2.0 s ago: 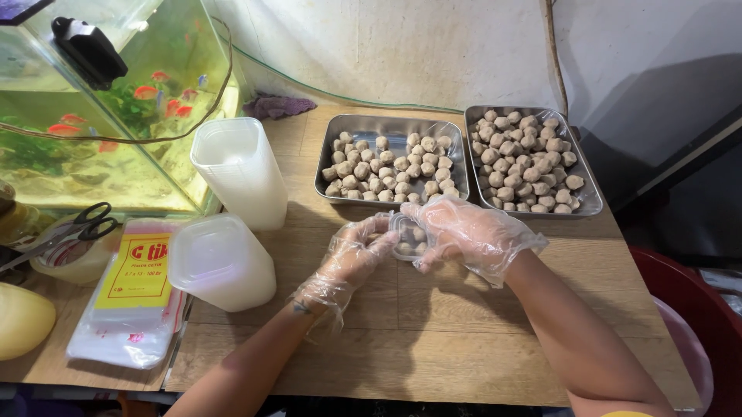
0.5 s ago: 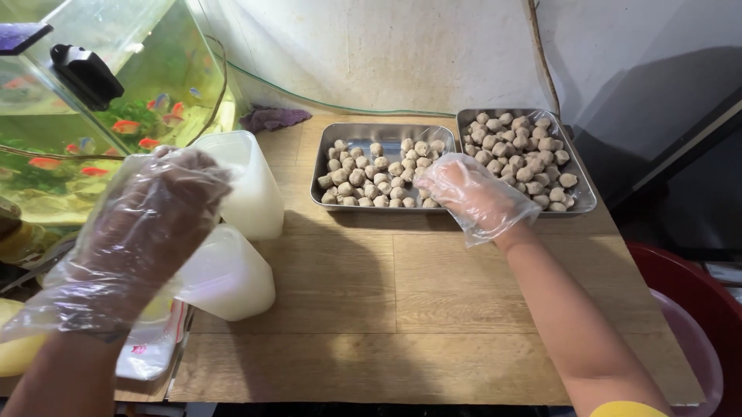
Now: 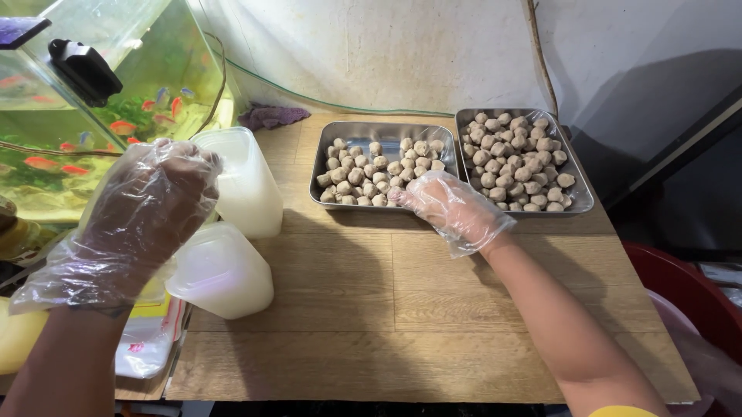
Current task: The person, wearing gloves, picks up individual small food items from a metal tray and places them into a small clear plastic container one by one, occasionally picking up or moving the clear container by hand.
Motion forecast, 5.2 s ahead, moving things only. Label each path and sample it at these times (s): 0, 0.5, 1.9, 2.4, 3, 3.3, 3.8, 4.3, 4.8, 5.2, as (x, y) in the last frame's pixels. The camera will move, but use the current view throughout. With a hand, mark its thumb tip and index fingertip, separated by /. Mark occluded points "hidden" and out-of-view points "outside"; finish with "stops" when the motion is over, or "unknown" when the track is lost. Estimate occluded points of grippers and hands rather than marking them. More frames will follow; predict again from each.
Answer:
small clear plastic container: (220, 155) (399, 203) (412, 238) (413, 237) (409, 236) stops
clear plastic lid: (206, 261) (206, 261) (206, 261) (206, 261) (206, 261) (206, 261) (206, 261) (206, 261) (206, 261) (239, 231)
small meatball: hidden hidden hidden hidden (419, 191) (414, 234) stops
left hand: (193, 167)/(191, 177) (381, 216)/(391, 212) (415, 268)/(400, 233) (410, 270)/(399, 233) (408, 268)/(401, 242) (409, 269)/(402, 239) (414, 270)/(414, 223) (413, 254)/(402, 201) (251, 295)/(232, 223) (262, 276)/(255, 205)
right hand: (433, 200)/(425, 189) (412, 171)/(422, 168) (416, 167)/(436, 197) (410, 195)/(428, 208) (413, 190)/(419, 197) (414, 204)/(418, 209) (402, 201)/(408, 193) (414, 169)/(401, 178) (461, 169)/(430, 179) (462, 159)/(417, 168)

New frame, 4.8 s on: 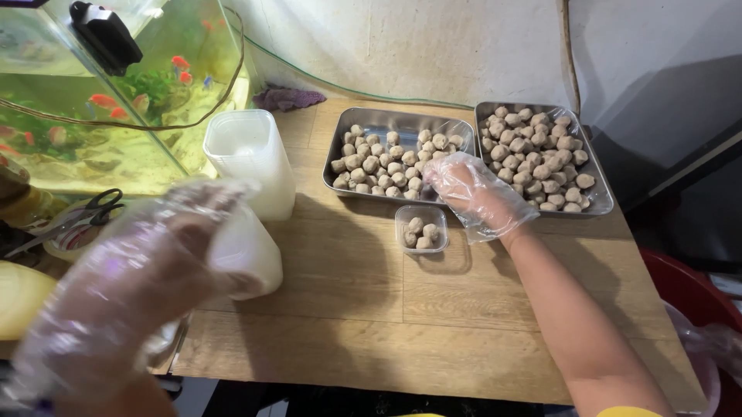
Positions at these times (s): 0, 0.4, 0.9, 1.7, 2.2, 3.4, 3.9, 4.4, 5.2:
small clear plastic container: (421, 231) (421, 231) (421, 231) (419, 230) (420, 230) (653, 317) hidden hidden hidden
clear plastic lid: (226, 241) (256, 220) (280, 181) (424, 224) (422, 226) (656, 313) hidden hidden hidden
small clear plastic container: hidden hidden hidden hidden hidden (250, 138) (250, 138) (240, 140) (282, 94)
left hand: (264, 286)/(247, 211) (276, 267)/(271, 193) (317, 242)/(302, 128) (416, 230)/(389, 205) (400, 217)/(392, 194) (548, 275)/(541, 264) (418, 238)/(404, 249) (205, 167)/(228, 166) (270, 150)/(289, 136)
right hand: (480, 168)/(447, 176) (484, 158)/(436, 164) (433, 164)/(425, 152) (431, 260)/(417, 195) (429, 265)/(414, 207) (445, 178)/(451, 148) (468, 157)/(458, 160) (410, 174)/(415, 174) (416, 156)/(438, 159)

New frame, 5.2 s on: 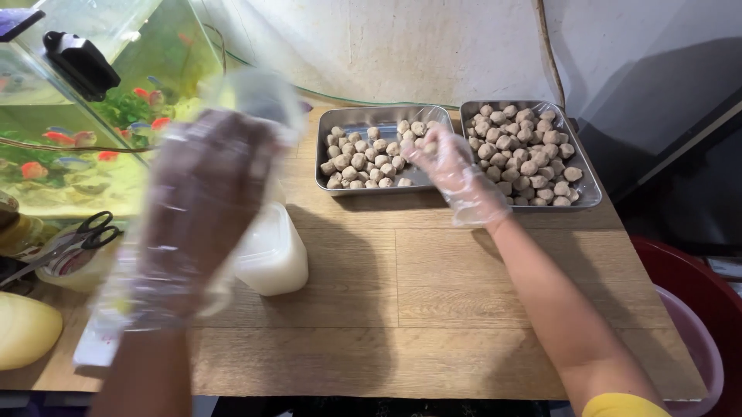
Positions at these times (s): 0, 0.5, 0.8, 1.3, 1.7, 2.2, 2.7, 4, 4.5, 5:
small clear plastic container: (257, 107) (410, 226) (406, 227) (406, 229) (407, 227) stops
clear plastic lid: (257, 235) (257, 235) (257, 235) (257, 235) (257, 235) (257, 235) (257, 235) (253, 237) (266, 219) (404, 204)
small meatball: hidden hidden hidden hidden (410, 179) (422, 235) (422, 235) (422, 235) (422, 235) hidden
left hand: (251, 162)/(268, 147) (393, 226)/(409, 227) (414, 262)/(410, 232) (406, 263)/(390, 236) (412, 260)/(390, 237) (410, 263)/(398, 233) (410, 248)/(404, 243) (295, 288)/(269, 205) (303, 273)/(283, 174) (409, 237)/(369, 169)
right hand: (399, 158)/(422, 159) (434, 221)/(417, 212) (436, 191)/(400, 171) (405, 168)/(409, 173) (396, 184)/(401, 189) (398, 168)/(405, 164) (398, 156)/(392, 168) (427, 185)/(427, 157) (415, 163)/(409, 165) (405, 248)/(388, 170)

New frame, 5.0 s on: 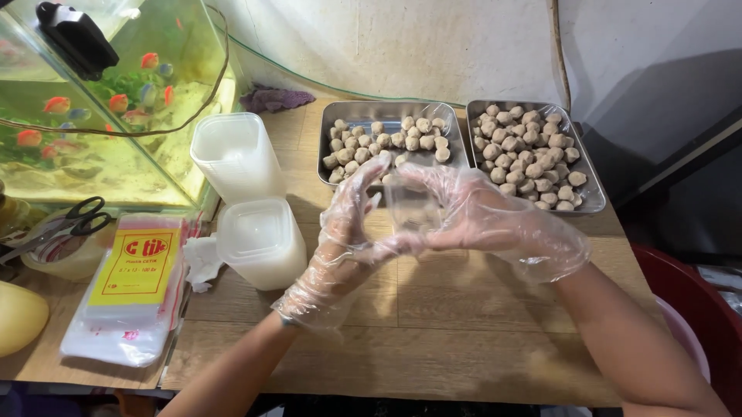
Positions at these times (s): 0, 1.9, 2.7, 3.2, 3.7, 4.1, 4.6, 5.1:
small clear plastic container: (227, 138) (233, 146) (281, 114) (404, 226) (410, 225) stops
small meatball: hidden hidden hidden hidden hidden hidden (426, 170) (421, 240)
left hand: (415, 237)/(376, 165) (228, 164)/(236, 179) (273, 154)/(287, 151) (375, 229)/(392, 229) (427, 270)/(419, 222) (414, 261)/(394, 235) (417, 261)/(402, 226) (416, 263)/(403, 205)
right hand: (411, 248)/(395, 167) (459, 138)/(475, 145) (428, 162)/(427, 159) (414, 193)/(409, 190) (416, 138)/(415, 135) (408, 151)/(414, 146) (476, 215)/(454, 142) (407, 165)/(414, 161)

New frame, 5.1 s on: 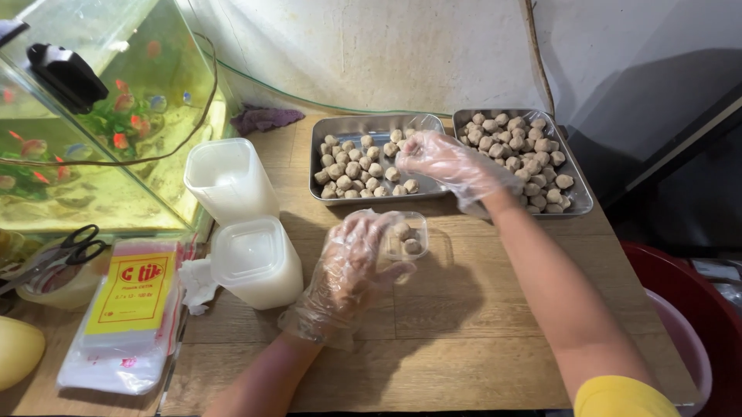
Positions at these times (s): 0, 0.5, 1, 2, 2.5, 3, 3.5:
small clear plastic container: (403, 235) (403, 235) (403, 235) (403, 235) (403, 235) (402, 232) (612, 284)
clear plastic lid: (247, 249) (247, 249) (247, 249) (254, 235) (399, 213) (402, 228) (614, 280)
left hand: (410, 268)/(395, 212) (398, 274)/(381, 232) (399, 272)/(378, 247) (282, 287)/(275, 191) (418, 254)/(379, 176) (394, 231)/(382, 214) (509, 298)/(521, 287)
right hand: (397, 172)/(403, 168) (398, 167)/(381, 185) (381, 180)/(387, 180) (418, 166)/(406, 162) (396, 257)/(383, 175) (408, 254)/(395, 206) (459, 212)/(461, 189)

